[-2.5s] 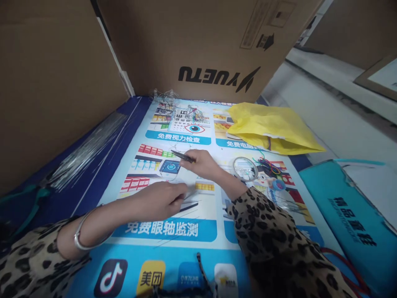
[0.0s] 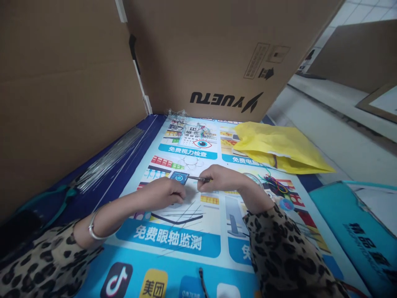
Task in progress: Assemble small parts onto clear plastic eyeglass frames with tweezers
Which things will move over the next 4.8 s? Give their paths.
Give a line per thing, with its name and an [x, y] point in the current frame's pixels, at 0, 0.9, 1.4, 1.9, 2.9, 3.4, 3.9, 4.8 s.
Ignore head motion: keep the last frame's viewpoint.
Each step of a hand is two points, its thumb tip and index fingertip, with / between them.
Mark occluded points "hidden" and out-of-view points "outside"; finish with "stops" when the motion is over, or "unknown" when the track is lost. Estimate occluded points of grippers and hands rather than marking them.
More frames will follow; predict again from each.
small pliers with yellow handles: [201, 179] [198, 169] [197, 152] [199, 151] [208, 140] [206, 145] [205, 146] [200, 149]
short thin wire piece: [186, 195] [186, 163] [185, 149] [186, 147] [186, 141] [187, 143] [188, 146] [186, 151]
right hand: [203, 191]/[201, 192] [199, 176]/[199, 179] [200, 155]/[200, 156] [197, 155]/[196, 156] [193, 144]/[195, 142] [192, 147]/[194, 146] [191, 150]/[194, 150] [187, 153]/[190, 154]

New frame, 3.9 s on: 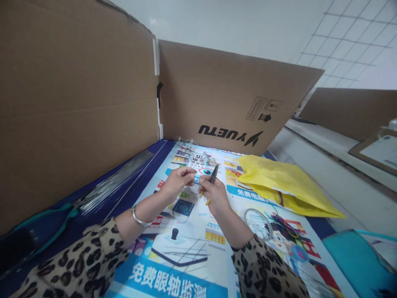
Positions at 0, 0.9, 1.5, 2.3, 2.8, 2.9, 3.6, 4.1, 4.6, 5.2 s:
small pliers with yellow handles: [213, 177] [208, 179] [202, 183] [200, 186] [201, 185] [201, 185] [202, 184] [201, 186] stops
short thin wire piece: [197, 175] [195, 179] [191, 178] [191, 181] [191, 180] [192, 180] [194, 177] [187, 179] [189, 181] [189, 182]
left hand: [197, 175]/[197, 174] [194, 173]/[194, 176] [189, 169]/[187, 172] [189, 173]/[187, 173] [190, 171]/[187, 173] [190, 169]/[187, 172] [194, 171]/[194, 173] [189, 172]/[185, 177] [193, 175]/[188, 181] [193, 176]/[188, 181]
right hand: [200, 179]/[203, 180] [196, 182]/[198, 183] [207, 183]/[204, 178] [205, 184]/[203, 180] [205, 184]/[203, 180] [205, 184]/[203, 181] [206, 186]/[204, 185] [205, 184]/[203, 182] stops

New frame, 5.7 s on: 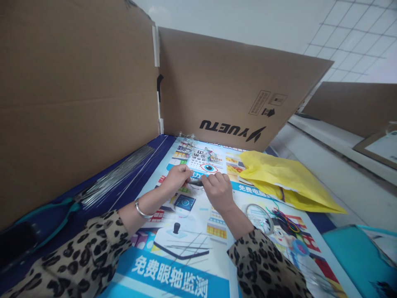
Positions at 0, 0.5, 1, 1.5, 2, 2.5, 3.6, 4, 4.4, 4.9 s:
small pliers with yellow handles: [200, 183] [199, 183] [198, 185] [202, 185] [209, 181] [208, 190] [206, 196] [211, 192] stops
short thin wire piece: [190, 177] [191, 176] [192, 177] [189, 171] [198, 181] [190, 188] [191, 191] [195, 191] stops
left hand: [194, 172]/[190, 176] [193, 171]/[190, 175] [194, 173]/[193, 178] [189, 169]/[188, 174] [197, 180]/[195, 185] [184, 198]/[188, 196] [185, 200]/[188, 199] [190, 198]/[194, 199] [193, 195]/[193, 197] [195, 193]/[193, 198]
right hand: [204, 180]/[203, 178] [204, 182]/[202, 179] [201, 189]/[202, 190] [204, 187]/[203, 187] [200, 183]/[199, 185] [202, 189]/[201, 193] [200, 196]/[200, 198] [204, 193]/[203, 195] stops

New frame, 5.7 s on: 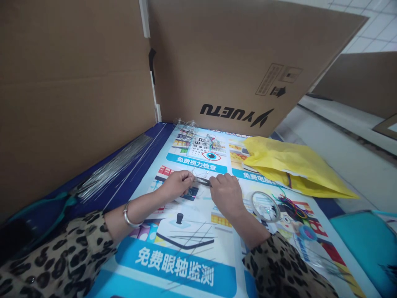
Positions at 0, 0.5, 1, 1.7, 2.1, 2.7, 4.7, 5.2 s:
left hand: [194, 180]/[192, 185] [195, 182]/[192, 187] [194, 182]/[191, 187] [195, 179]/[190, 186] [196, 178]/[193, 186] [187, 174]/[187, 177] [194, 181]/[193, 185] [200, 183]/[197, 184]
right hand: [214, 184]/[212, 184] [213, 182]/[211, 181] [213, 186]/[212, 187] [211, 187]/[211, 187] [213, 186]/[212, 187] [203, 187]/[206, 189] stops

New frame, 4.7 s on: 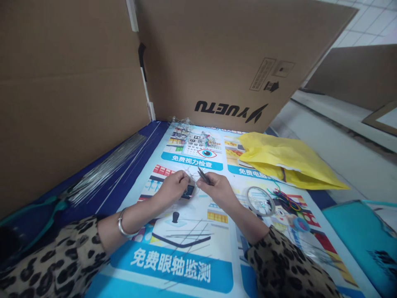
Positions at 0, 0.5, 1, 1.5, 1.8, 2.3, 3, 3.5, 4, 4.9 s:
small pliers with yellow handles: [205, 177] [206, 178] [205, 178] [218, 166] [216, 173] [206, 176] [202, 187] [201, 184] [202, 179] [200, 180]
left hand: [189, 180]/[188, 184] [195, 181]/[193, 182] [198, 186]/[193, 188] [193, 180]/[190, 179] [191, 177]/[189, 177] [188, 175]/[187, 175] [181, 172]/[182, 171] [180, 171]/[182, 170] [184, 173]/[186, 173] [187, 176]/[187, 176]
right hand: [199, 182]/[201, 185] [200, 185]/[202, 186] [199, 184]/[199, 187] [209, 168]/[206, 170] [205, 175]/[208, 173] [201, 181]/[201, 174] [203, 197]/[204, 185] [213, 191]/[207, 188] [208, 184]/[207, 180] [205, 184]/[208, 182]

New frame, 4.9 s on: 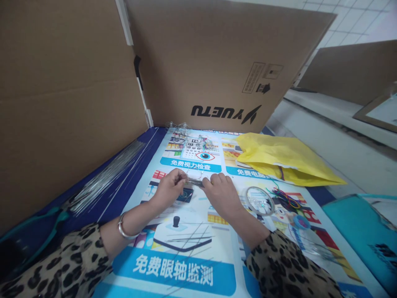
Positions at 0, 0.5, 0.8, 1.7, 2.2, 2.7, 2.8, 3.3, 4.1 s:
right hand: [204, 187]/[206, 184] [203, 188]/[207, 186] [202, 189]/[206, 188] [201, 192]/[206, 191] [202, 191]/[205, 190] [200, 194]/[204, 193] [200, 195]/[204, 193] [200, 193]/[205, 192] [201, 192]/[204, 190]

